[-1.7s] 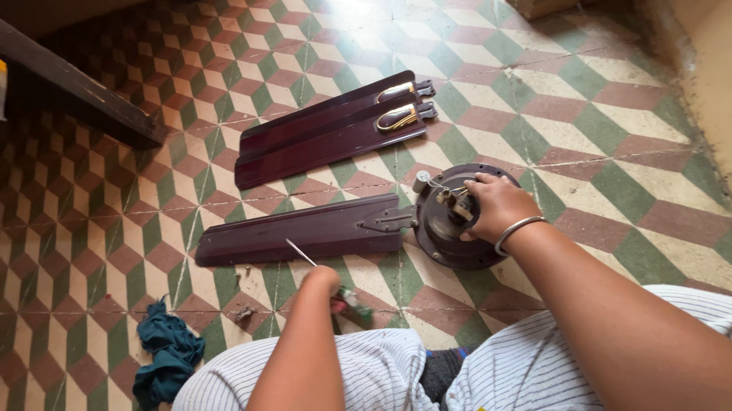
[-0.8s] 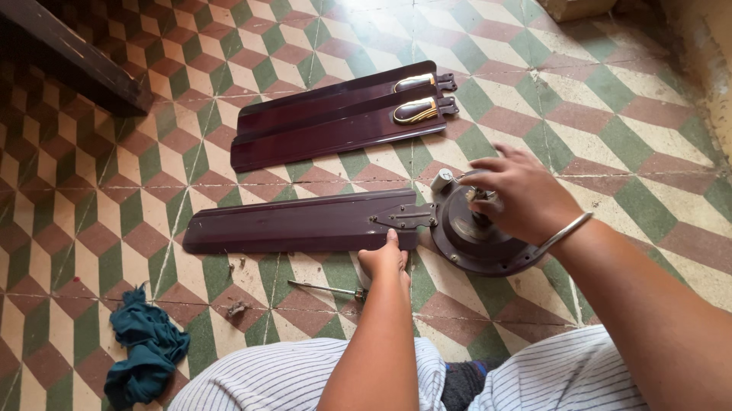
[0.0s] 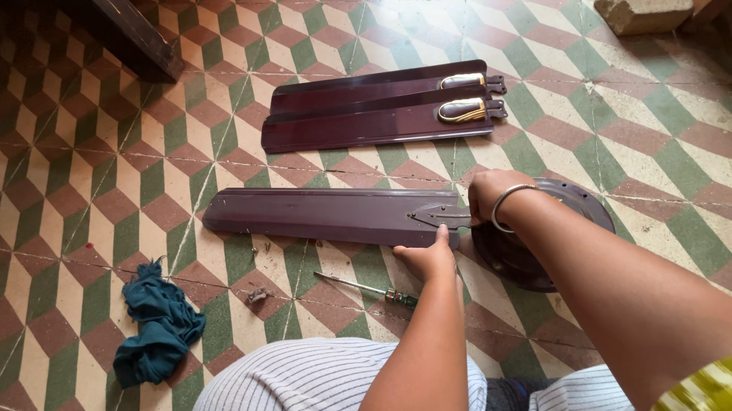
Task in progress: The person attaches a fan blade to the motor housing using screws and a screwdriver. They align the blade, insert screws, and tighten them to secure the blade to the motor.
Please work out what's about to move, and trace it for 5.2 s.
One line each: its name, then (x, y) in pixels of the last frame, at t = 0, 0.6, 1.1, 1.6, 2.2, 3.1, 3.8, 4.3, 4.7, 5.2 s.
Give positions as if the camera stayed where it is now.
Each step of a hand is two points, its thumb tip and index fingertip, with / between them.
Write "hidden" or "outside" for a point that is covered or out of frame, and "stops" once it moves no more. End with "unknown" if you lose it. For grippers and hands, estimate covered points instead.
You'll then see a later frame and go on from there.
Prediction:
left hand: (444, 227)/(401, 239) (443, 224)/(405, 235) (445, 224)/(407, 235) (446, 222)/(408, 234) (447, 220)/(410, 231) stops
right hand: (481, 223)/(477, 218) (479, 217)/(469, 199) (480, 209)/(458, 197) (470, 217)/(479, 204) (474, 210)/(479, 197) (472, 213)/(479, 196) (473, 204)/(489, 196) (490, 209)/(485, 209) (477, 204)/(478, 172) (475, 207)/(469, 162)

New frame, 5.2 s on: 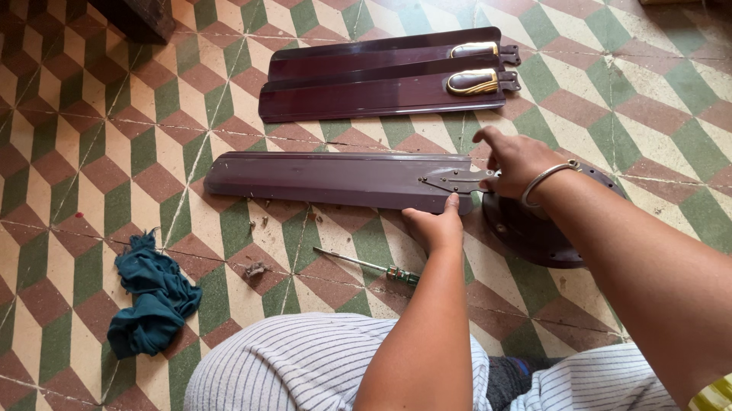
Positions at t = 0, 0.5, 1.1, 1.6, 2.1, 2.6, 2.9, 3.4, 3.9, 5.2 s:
green-handled screwdriver: (369, 265) (369, 265) (369, 265) (369, 265) (369, 265) (369, 265) (369, 265) (369, 265) (369, 265) (426, 236)
maroon fan blade with plain bracket: (340, 180) (339, 179) (339, 178) (338, 178) (338, 176) (338, 177) (338, 176) (339, 176) (339, 177) (334, 211)
left hand: (456, 195)/(415, 205) (457, 195)/(415, 204) (456, 194)/(414, 204) (455, 193)/(415, 203) (456, 193)/(413, 201) (454, 194)/(415, 205) (455, 195)/(415, 204) (453, 195)/(413, 206) (454, 196)/(413, 208) (426, 253)/(414, 235)
right hand: (482, 187)/(478, 141) (497, 191)/(472, 155) (492, 183)/(493, 181) (471, 189)/(495, 175) (481, 190)/(497, 182) (484, 193)/(494, 188) (489, 189)/(488, 183) (464, 190)/(484, 177) (512, 195)/(551, 154) (521, 211)/(527, 198)

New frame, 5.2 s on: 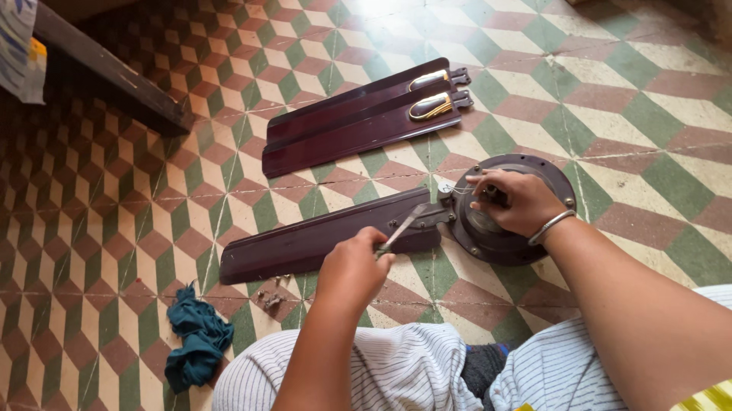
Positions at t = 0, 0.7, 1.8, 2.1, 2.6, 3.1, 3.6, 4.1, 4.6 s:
green-handled screwdriver: (385, 245) (411, 219) hidden hidden (431, 206) hidden hidden hidden hidden
left hand: (387, 261)/(380, 247) (413, 229)/(404, 215) (416, 215)/(422, 212) (417, 219)/(419, 223) (412, 209)/(412, 200) (442, 232)/(444, 230) (414, 228)/(414, 219) (422, 228)/(424, 230) (439, 229)/(438, 232)
right hand: (475, 206)/(479, 194) (474, 209)/(472, 188) (469, 208)/(467, 185) (468, 207)/(466, 185) (466, 208)/(463, 183) stops

